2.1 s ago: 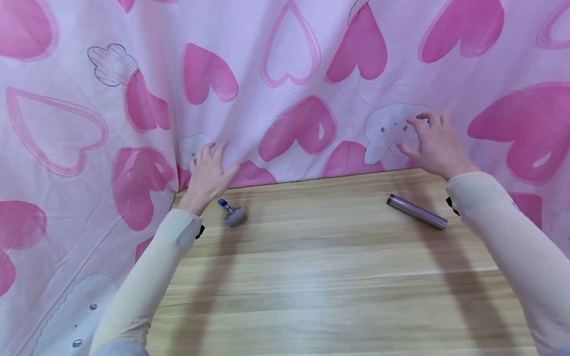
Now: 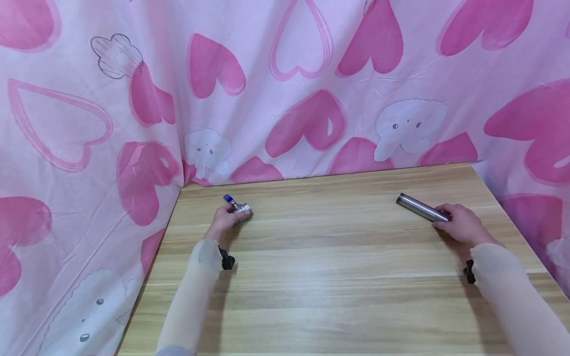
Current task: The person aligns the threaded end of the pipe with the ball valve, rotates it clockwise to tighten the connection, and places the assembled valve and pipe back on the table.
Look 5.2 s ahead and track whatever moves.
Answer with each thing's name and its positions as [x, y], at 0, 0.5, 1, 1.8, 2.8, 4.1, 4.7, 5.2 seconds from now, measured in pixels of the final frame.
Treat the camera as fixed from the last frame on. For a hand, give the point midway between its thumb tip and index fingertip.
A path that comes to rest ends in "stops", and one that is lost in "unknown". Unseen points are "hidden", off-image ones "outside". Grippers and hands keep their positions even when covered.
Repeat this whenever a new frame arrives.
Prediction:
metal ball valve with blue handle: [241, 210] [242, 209] [241, 209] [240, 210] [239, 211] [238, 197] [253, 193] [266, 192]
threaded steel pipe: [426, 210] [426, 209] [425, 209] [424, 209] [425, 208] [416, 190] [399, 188] [385, 188]
left hand: [244, 210] [245, 209] [246, 211] [246, 212] [244, 211] [247, 196] [261, 193] [275, 192]
right hand: [438, 219] [437, 218] [438, 219] [438, 219] [435, 215] [423, 197] [406, 195] [396, 193]

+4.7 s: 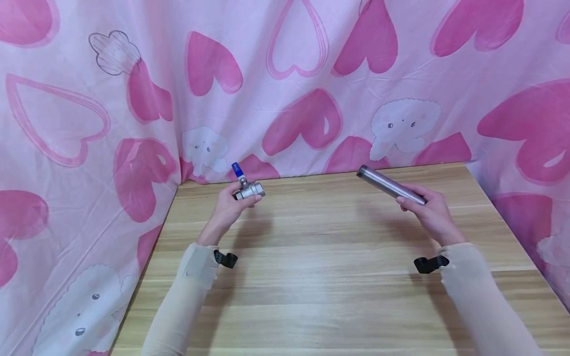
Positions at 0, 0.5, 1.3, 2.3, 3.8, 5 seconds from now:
metal ball valve with blue handle: [248, 189] [261, 189] [279, 193] [283, 194] [284, 196] [279, 196]
threaded steel pipe: [392, 186] [379, 186] [365, 187] [345, 197] [338, 198] [331, 196]
left hand: [257, 190] [271, 189] [290, 193] [295, 196] [296, 198] [289, 198]
right hand: [400, 193] [390, 191] [376, 191] [356, 197] [349, 198] [349, 193]

